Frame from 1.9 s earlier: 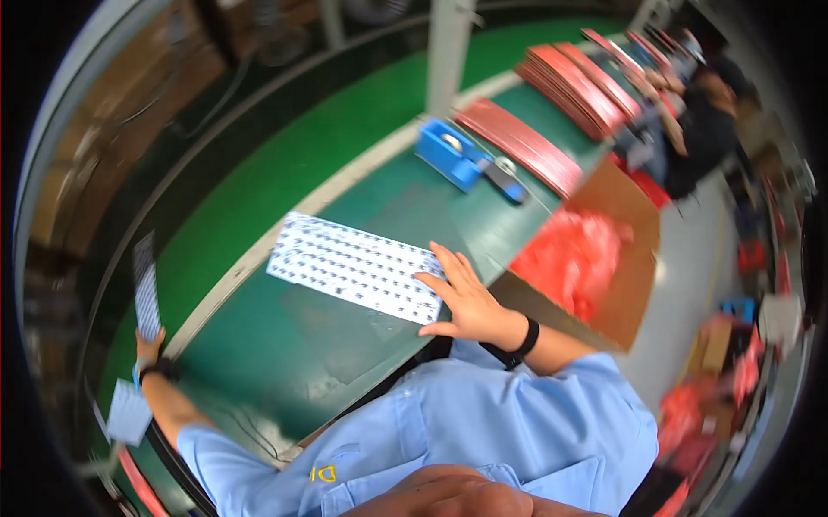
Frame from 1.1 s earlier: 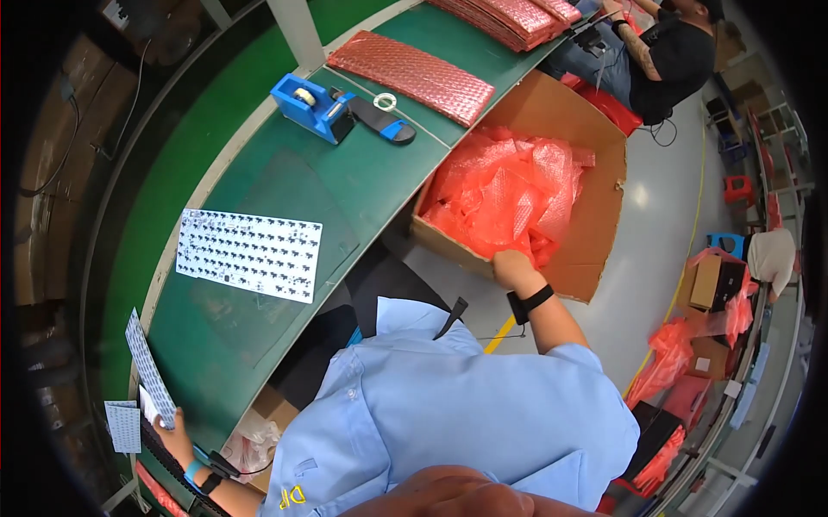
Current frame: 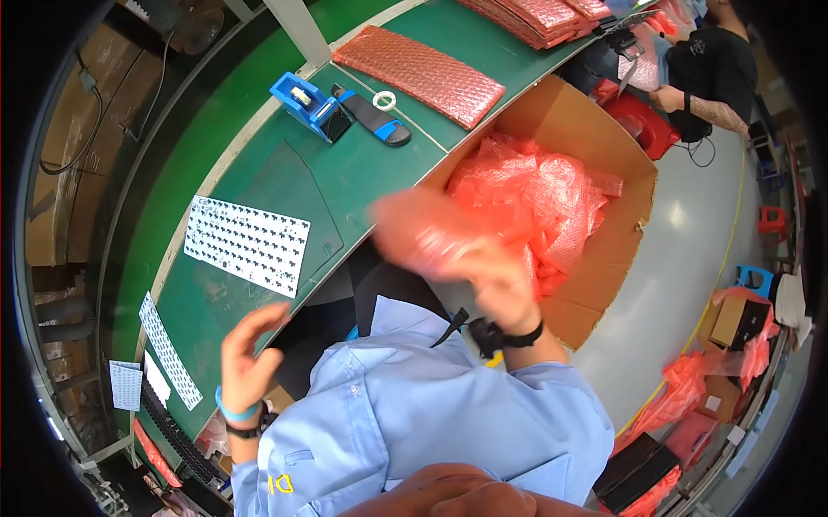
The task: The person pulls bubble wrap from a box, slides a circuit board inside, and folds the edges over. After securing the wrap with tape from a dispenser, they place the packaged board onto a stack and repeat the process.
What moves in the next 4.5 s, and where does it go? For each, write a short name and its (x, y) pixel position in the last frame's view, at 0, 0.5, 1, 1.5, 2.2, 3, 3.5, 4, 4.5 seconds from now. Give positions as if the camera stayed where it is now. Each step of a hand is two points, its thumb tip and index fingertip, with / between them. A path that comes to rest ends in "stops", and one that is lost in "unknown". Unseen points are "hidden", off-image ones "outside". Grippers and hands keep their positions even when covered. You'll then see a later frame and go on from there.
long pink bubble wrap strip: (433, 235) (268, 388) (269, 393) (258, 396) (252, 414) (253, 473) outside (155, 324) (170, 365)
left hand: (277, 349)/(278, 310) (164, 425)/(166, 390) (135, 452)/(127, 423) (136, 473)/(116, 442) (179, 514)/(170, 500) outside outside (251, 389)/(240, 359) (115, 363)/(141, 315)
right hand: (479, 291)/(449, 264) (375, 339)/(364, 311) (492, 211)/(494, 209) (458, 263)/(451, 237) (437, 263)/(431, 250) (333, 303)/(327, 295) (266, 382)/(246, 377) (71, 320)/(52, 299) (268, 407)/(245, 419)

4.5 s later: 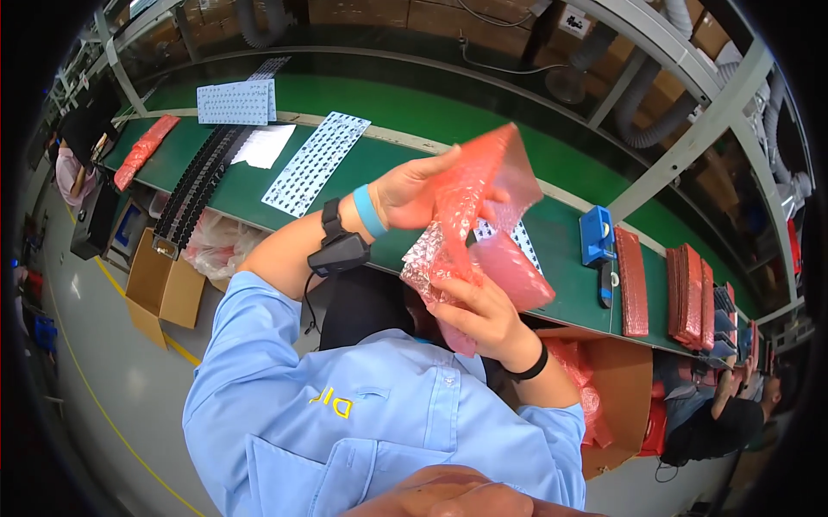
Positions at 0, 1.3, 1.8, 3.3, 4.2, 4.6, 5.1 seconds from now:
long pink bubble wrap strip: (476, 220) (463, 218) (512, 205) (430, 185) (332, 191) (410, 190) (249, 244)
left hand: (448, 140)/(502, 178) (453, 195)/(449, 123) (433, 282)/(443, 273) (424, 175)/(440, 178) (269, 107)/(296, 84) (393, 162)/(405, 143) (147, 104)/(168, 54)
right hand: (448, 324)/(436, 309) (456, 252)/(457, 246) (546, 165)/(527, 162) (465, 243)/(468, 231) (431, 329)/(432, 319) (511, 263)/(535, 244) (411, 332)/(400, 307)

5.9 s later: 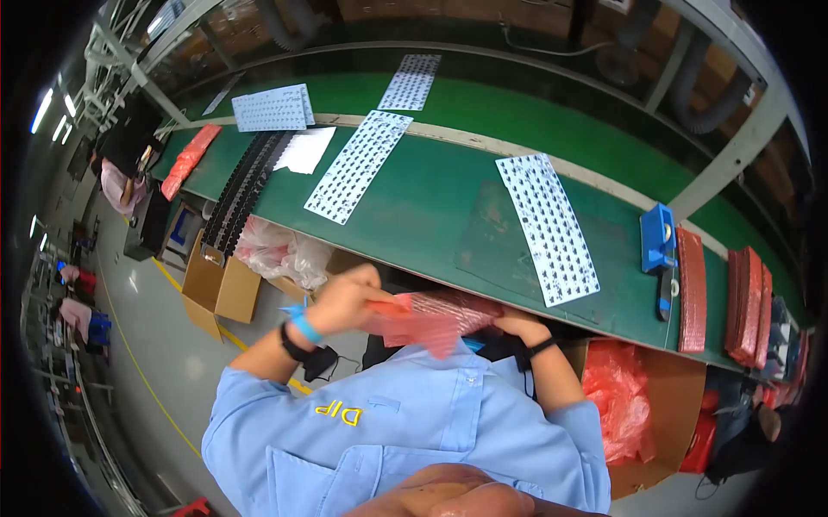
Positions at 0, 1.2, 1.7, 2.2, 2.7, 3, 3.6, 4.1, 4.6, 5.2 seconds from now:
long pink bubble wrap strip: (433, 319) (393, 355) (479, 334) (506, 339) (463, 311) (452, 305) (481, 310) (454, 304) (471, 316) (466, 323)
left hand: (383, 308)/(395, 299) (303, 352)/(335, 367) (420, 312)/(431, 312) (465, 329)/(465, 324) (451, 289)/(456, 279) (420, 274)/(437, 277) (457, 315)/(468, 318) (451, 276)/(463, 280) (463, 273)/(472, 273) (439, 301)/(437, 300)
right hand: (493, 315)/(492, 296) (471, 328)/(486, 286) (529, 349)/(529, 343) (520, 309)/(515, 303) (502, 278)/(505, 267) (529, 284)/(537, 268) (503, 272)/(491, 269) (466, 327)/(461, 326) (472, 313)/(466, 312) (469, 348)/(464, 348)

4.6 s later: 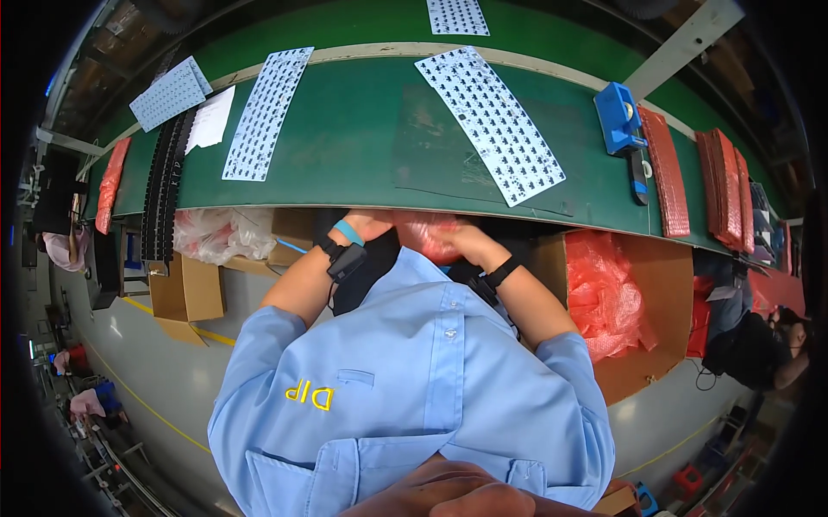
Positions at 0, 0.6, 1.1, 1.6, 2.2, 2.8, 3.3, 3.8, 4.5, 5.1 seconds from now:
long pink bubble wrap strip: (430, 235) (423, 247) (395, 140) (373, 128) (362, 127) (363, 7) (405, 37) (469, 214) (435, 227) (415, 219)
white keyboard circuit board: (457, 16) (457, 16) (457, 16) (502, 7) outside (396, 119) (397, 152) (425, 112) (509, 44) (504, 35)
left hand: (406, 193)/(416, 190) (389, 230)/(388, 230) (363, 117)/(387, 110) (334, 105)/(355, 99) (313, 98)/(344, 92) (337, 69)/(379, 53) (380, 128)/(398, 96) (413, 199)/(431, 179) (420, 217)/(430, 215) (415, 228)/(424, 225)
right hand: (430, 232)/(424, 232) (435, 274)/(430, 274) (487, 33)/(488, 46) (506, 37)/(534, 35) (509, 30)/(502, 25) (448, 202)/(441, 179) (488, 127)/(525, 34) (491, 26)/(483, 17) outside outside

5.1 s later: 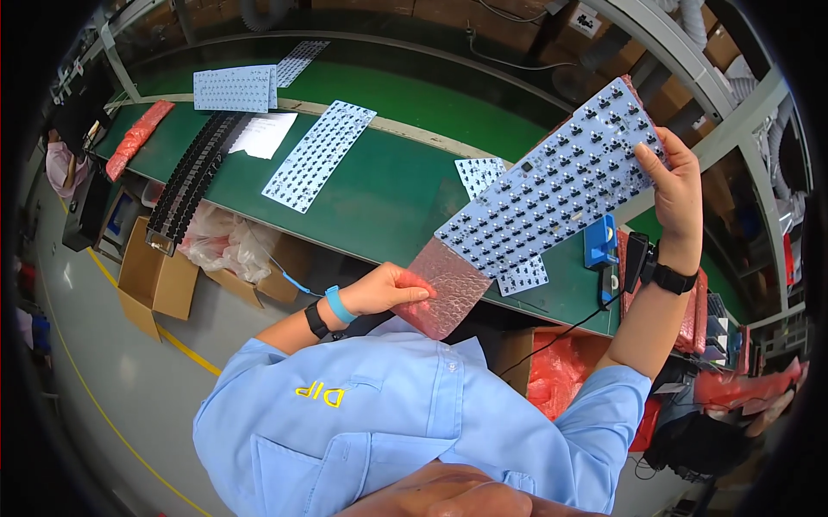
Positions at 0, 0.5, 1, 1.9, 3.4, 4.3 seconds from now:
white keyboard circuit board: (502, 227) (502, 227) (502, 227) (502, 227) (499, 225) (448, 226)
long pink bubble wrap strip: (444, 287) (418, 255) (412, 240) (413, 230) (411, 230) (416, 306)
white keyboard circuit board: (554, 181) (420, 255) (412, 237) (410, 217) (413, 215) hidden
left hand: (427, 296)/(434, 296) (411, 259)/(423, 249) (384, 292)/(403, 292) (404, 297)/(414, 295) (385, 281)/(398, 286) (402, 288)/(413, 293)
right hand: (639, 147)/(633, 133) (448, 306)/(441, 300) (429, 309)/(427, 298) (419, 293)/(422, 284) (506, 233)/(533, 217) (491, 209)/(477, 198)

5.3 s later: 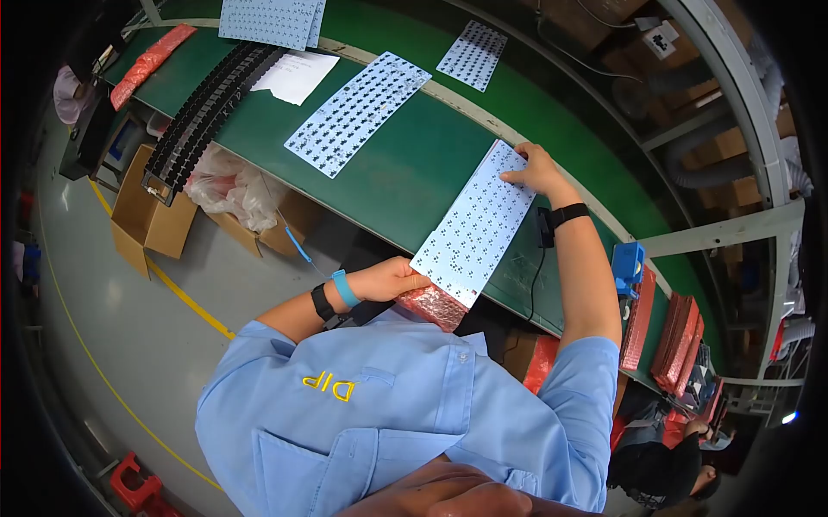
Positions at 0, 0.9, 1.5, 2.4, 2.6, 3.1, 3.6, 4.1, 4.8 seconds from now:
white keyboard circuit board: (475, 224) (499, 233) (647, 202) (527, 243) (529, 246) (530, 246) (540, 250) hidden hidden
long pink bubble wrap strip: (435, 305) (417, 306) (521, 274) (523, 253) (529, 254) (538, 248) (549, 272) (549, 272) (482, 308)
white keyboard circuit board: (472, 54) (472, 54) (472, 54) (472, 54) (472, 54) (567, 104) (578, 106) (561, 248) (536, 254)
left hand: (429, 281)/(437, 287) (419, 285)/(422, 292) (450, 305)/(451, 307) (468, 294)/(474, 301) (466, 301)/(456, 302) (559, 144)/(541, 110) (560, 130)/(529, 96) (487, 294)/(502, 232) (466, 295)/(480, 254)
right hand: (503, 178)/(515, 154) (557, 182)/(546, 163) (689, 208)/(692, 177) (482, 304)/(493, 284) (482, 305)/(493, 285) (484, 315)/(492, 296) (537, 309)/(538, 297) (582, 206)/(587, 200) (564, 197)/(568, 194)

